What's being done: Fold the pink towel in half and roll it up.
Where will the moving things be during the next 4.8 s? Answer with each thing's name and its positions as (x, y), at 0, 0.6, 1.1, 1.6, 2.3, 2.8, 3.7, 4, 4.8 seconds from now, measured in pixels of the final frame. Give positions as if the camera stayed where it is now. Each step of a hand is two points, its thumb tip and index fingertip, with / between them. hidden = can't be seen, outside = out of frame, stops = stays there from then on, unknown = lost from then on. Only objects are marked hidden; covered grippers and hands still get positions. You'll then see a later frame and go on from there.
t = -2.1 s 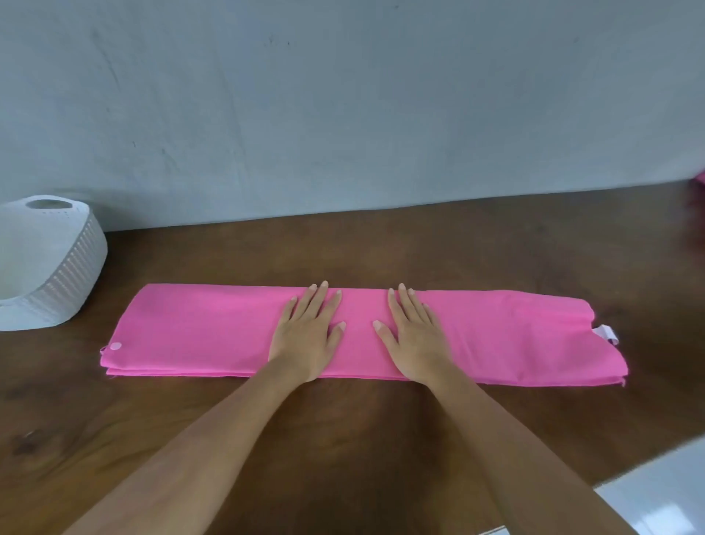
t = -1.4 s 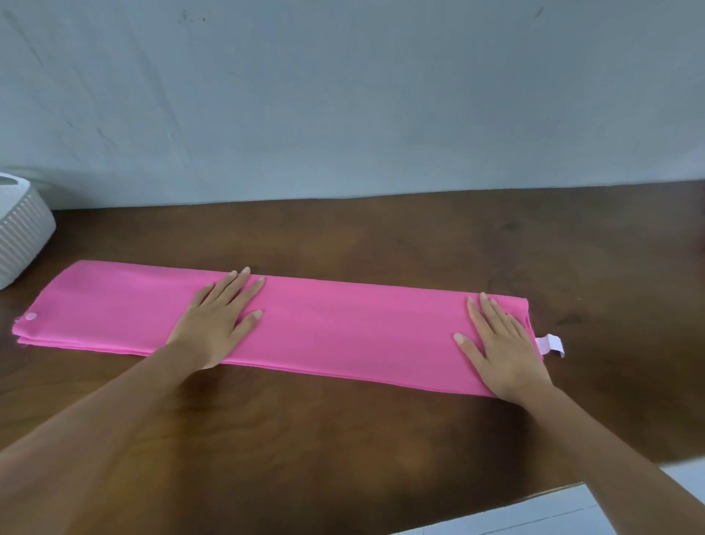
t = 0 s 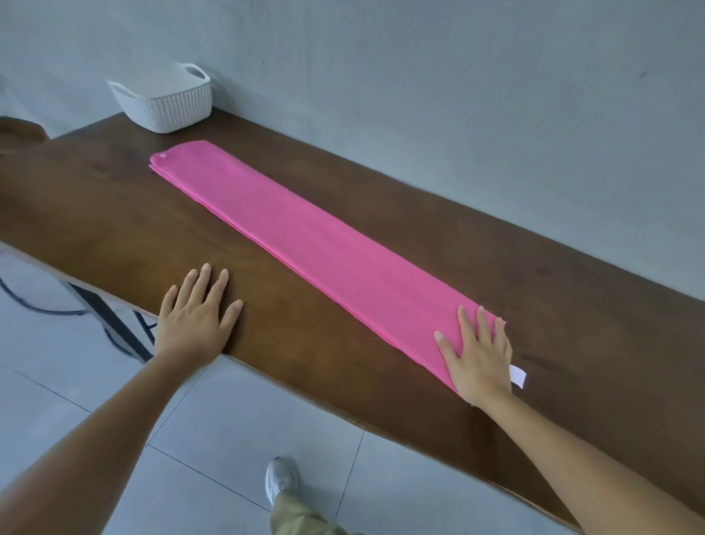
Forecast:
pink towel: (314, 248) (314, 248) (314, 248) (326, 270) (325, 274) (324, 278) stops
left hand: (236, 298)/(222, 270) (260, 333)/(228, 308) (393, 382)/(360, 359) (499, 377)/(476, 354) (481, 393)/(473, 382) (500, 398)/(487, 384) (495, 401)/(486, 402) (497, 397)/(485, 400) (477, 395)/(488, 400)
right hand: (441, 330)/(465, 306) (443, 332)/(465, 308) (465, 351)/(464, 315) (520, 367)/(512, 353) (513, 377)/(490, 369) (505, 389)/(486, 373) (493, 398)/(483, 390) (495, 393)/(485, 385) (493, 373)/(493, 375)

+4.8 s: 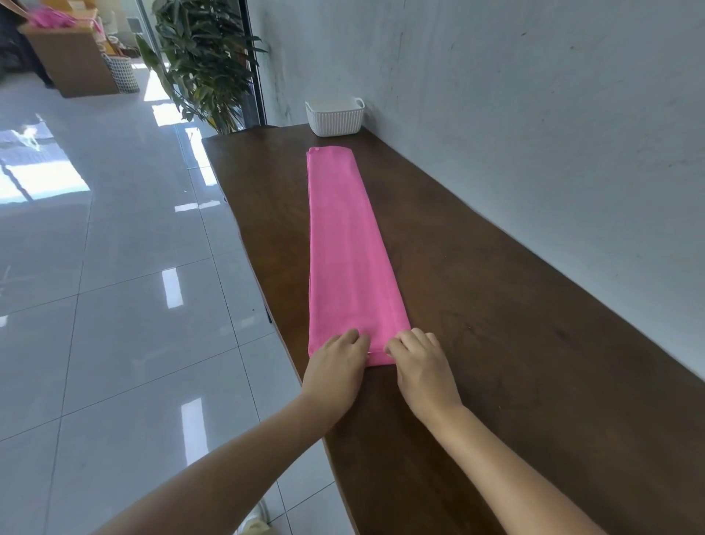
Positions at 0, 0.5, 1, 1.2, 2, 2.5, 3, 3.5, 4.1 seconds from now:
pink towel: (349, 254) (348, 254) (346, 246) (346, 244) (338, 234) (331, 228) (328, 227) (328, 222) (327, 218)
left hand: (361, 358)/(360, 361) (356, 365)/(355, 362) (353, 332)/(347, 336) (356, 350)/(355, 342) (348, 314)/(345, 318) (355, 334)/(350, 326) (349, 301)/(346, 308) (342, 296)/(337, 299) (331, 284)/(329, 289)
right hand: (396, 360)/(389, 356) (389, 366)/(387, 356) (388, 335)/(385, 335) (388, 331)/(386, 335) (378, 321)/(384, 323) (376, 307)/(387, 309) (369, 321)/(374, 313) (362, 290)/(368, 292) (356, 289)/(364, 284)

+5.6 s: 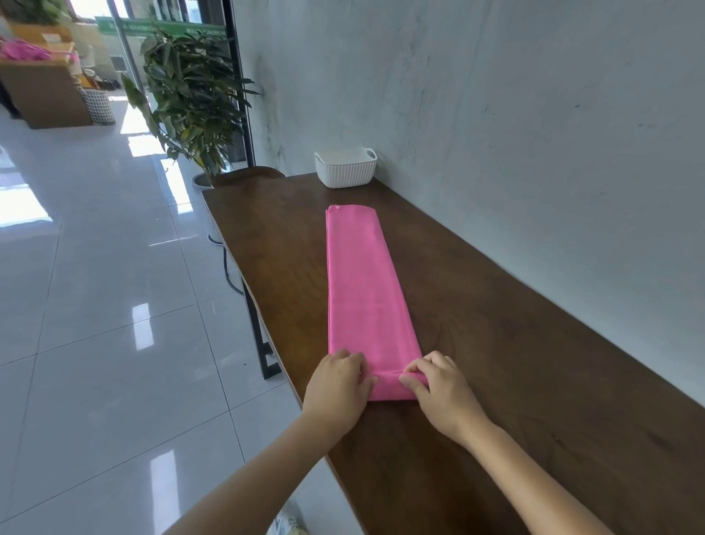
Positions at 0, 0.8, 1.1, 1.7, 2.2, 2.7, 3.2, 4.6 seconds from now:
left hand: (374, 370)/(368, 371) (368, 374)/(370, 362) (368, 369)/(365, 372) (370, 383)/(366, 362) (360, 362)/(356, 363) (366, 360)/(367, 357) (362, 382)/(361, 361) (363, 373)/(356, 351)
right hand: (401, 372)/(406, 376) (399, 381)/(403, 365) (405, 373)/(405, 370) (396, 343)/(398, 350) (392, 379)/(398, 361) (391, 356)/(396, 363) (394, 345)/(403, 354) (393, 359)/(395, 344)

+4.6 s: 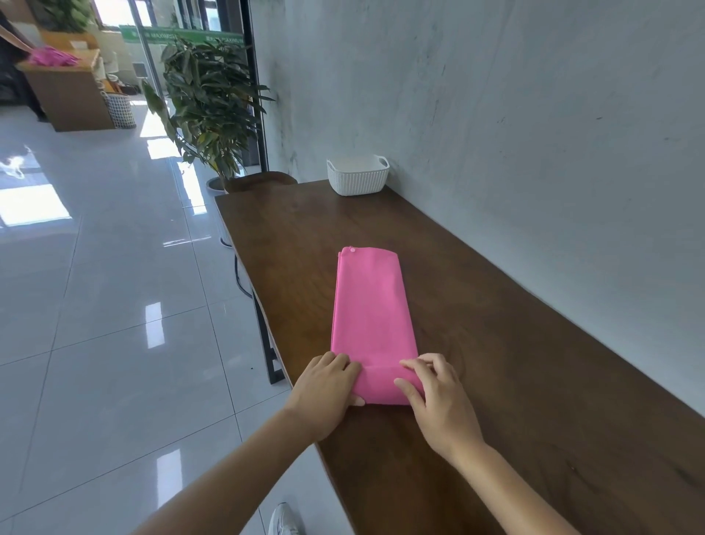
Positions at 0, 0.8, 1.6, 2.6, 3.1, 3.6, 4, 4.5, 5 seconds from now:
pink towel: (372, 329) (374, 341) (372, 350) (371, 341) (372, 354) (373, 347) (369, 342) (369, 368) (372, 368)
left hand: (370, 389)/(364, 365) (374, 412)/(365, 371) (372, 385)/(366, 382) (358, 382)/(359, 358) (355, 369)/(357, 374) (357, 365)/(355, 349) (357, 374)/(353, 338) (351, 389)/(352, 367) (351, 357)/(346, 352)
right hand: (401, 378)/(403, 361) (400, 378)/(401, 376) (411, 379)/(410, 372) (412, 366)/(412, 351) (406, 391)/(411, 361) (403, 352)/(408, 358) (399, 351)/(406, 339) (397, 395)/(405, 362) (399, 362)/(400, 370)

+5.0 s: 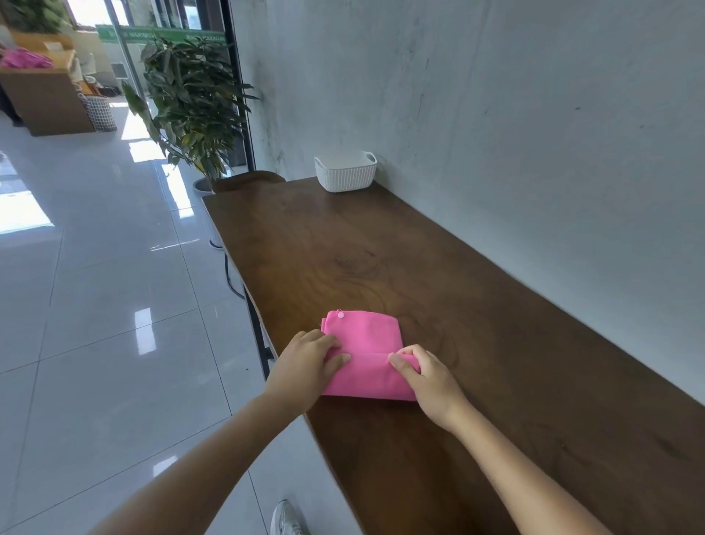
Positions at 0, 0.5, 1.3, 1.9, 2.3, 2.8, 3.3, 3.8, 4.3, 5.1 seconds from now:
pink towel: (367, 359) (367, 349) (369, 368) (368, 361) (374, 349) (371, 355) (362, 357) (320, 382) (311, 377) (309, 394)
left hand: (346, 349)/(341, 344) (355, 394)/(353, 344) (355, 370)/(361, 345) (346, 337)/(339, 328) (375, 376)/(364, 336) (372, 371)/(362, 336) (380, 377)/(362, 326) (338, 341)/(308, 297) (310, 324)/(298, 309) (306, 338)/(301, 323)
right hand: (393, 352)/(395, 360) (387, 331)/(398, 350) (402, 371)/(405, 339) (397, 333)/(395, 335) (393, 317)/(398, 329) (383, 368)/(396, 338) (361, 346)/(381, 329) (358, 305)/(331, 328) (323, 394)/(332, 376) (376, 356)/(359, 335)

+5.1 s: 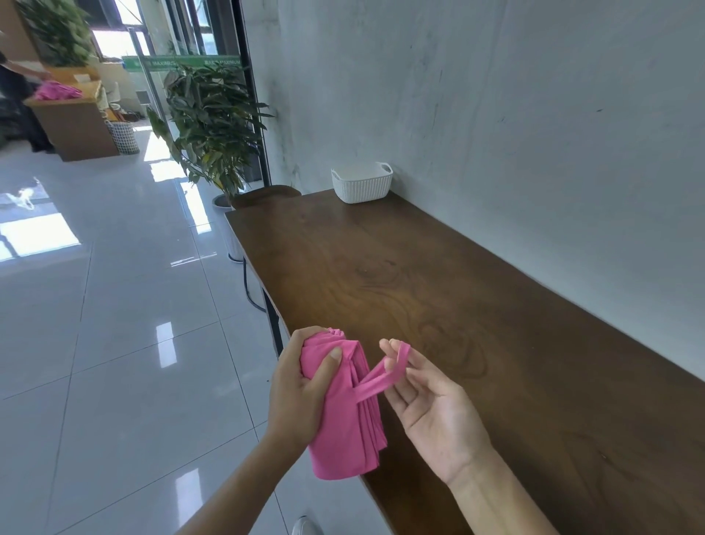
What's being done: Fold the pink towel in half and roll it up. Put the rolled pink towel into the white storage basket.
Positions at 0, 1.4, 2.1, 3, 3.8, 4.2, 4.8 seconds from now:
pink towel: (344, 404) (322, 306) (290, 221) (229, 190) (298, 174) (333, 154) (358, 158)
left hand: (338, 348)/(333, 333) (325, 290)/(325, 262) (292, 228)/(301, 207) (228, 195)/(230, 178) (296, 173)/(293, 166) (333, 155)/(324, 152) (358, 156)/(351, 153)
right hand: (408, 365)/(390, 344) (336, 262)/(351, 251) (302, 211)/(303, 195) (267, 204)/(274, 203) (345, 236)/(358, 235) stops

